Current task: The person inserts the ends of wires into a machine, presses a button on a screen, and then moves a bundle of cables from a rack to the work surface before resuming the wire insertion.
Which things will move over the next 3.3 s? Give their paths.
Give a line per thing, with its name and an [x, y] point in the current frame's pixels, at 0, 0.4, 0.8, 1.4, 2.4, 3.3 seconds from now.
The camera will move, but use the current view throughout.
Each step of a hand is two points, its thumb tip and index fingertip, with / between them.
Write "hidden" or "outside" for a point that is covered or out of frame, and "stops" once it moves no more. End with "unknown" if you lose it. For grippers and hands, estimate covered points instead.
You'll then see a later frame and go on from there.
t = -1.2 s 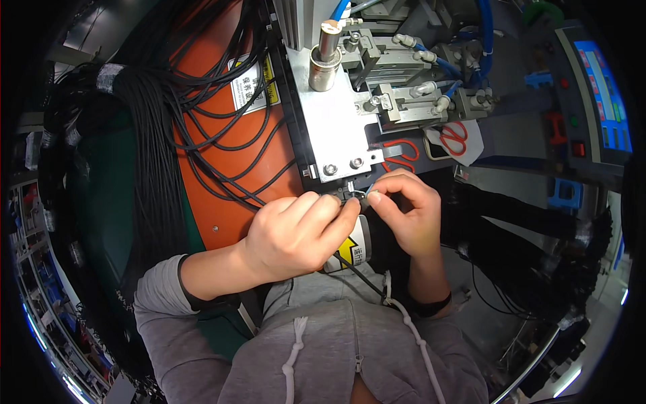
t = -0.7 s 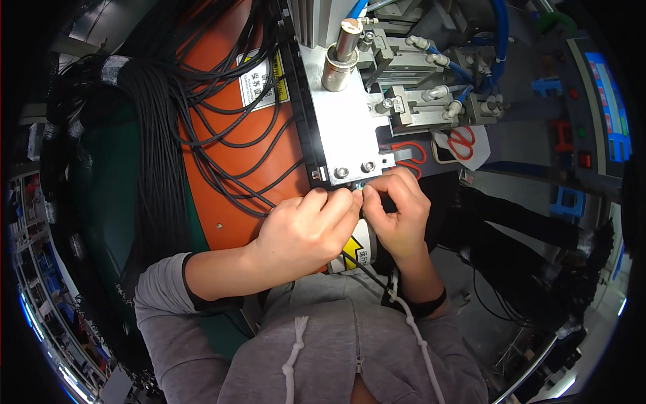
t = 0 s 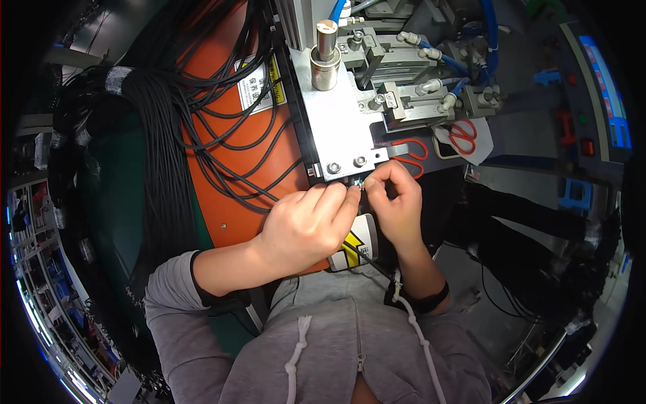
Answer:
black cable with stripped wire ends: [357, 185] [351, 182] [290, 193] [276, 181] stops
black cable with stripped wire ends: [369, 261] [369, 252] [352, 256] [372, 219] [363, 203] [358, 185]
left hand: [337, 208]/[345, 189] [336, 204]/[344, 187] [312, 212]/[321, 192] [358, 232]/[355, 217] [334, 216]/[346, 205] [337, 212]/[346, 191]
right hand: [367, 181]/[372, 185] [365, 182]/[369, 178] [382, 205]/[382, 182] [371, 227]/[389, 209] [368, 210]/[381, 206] [368, 184]/[374, 185]

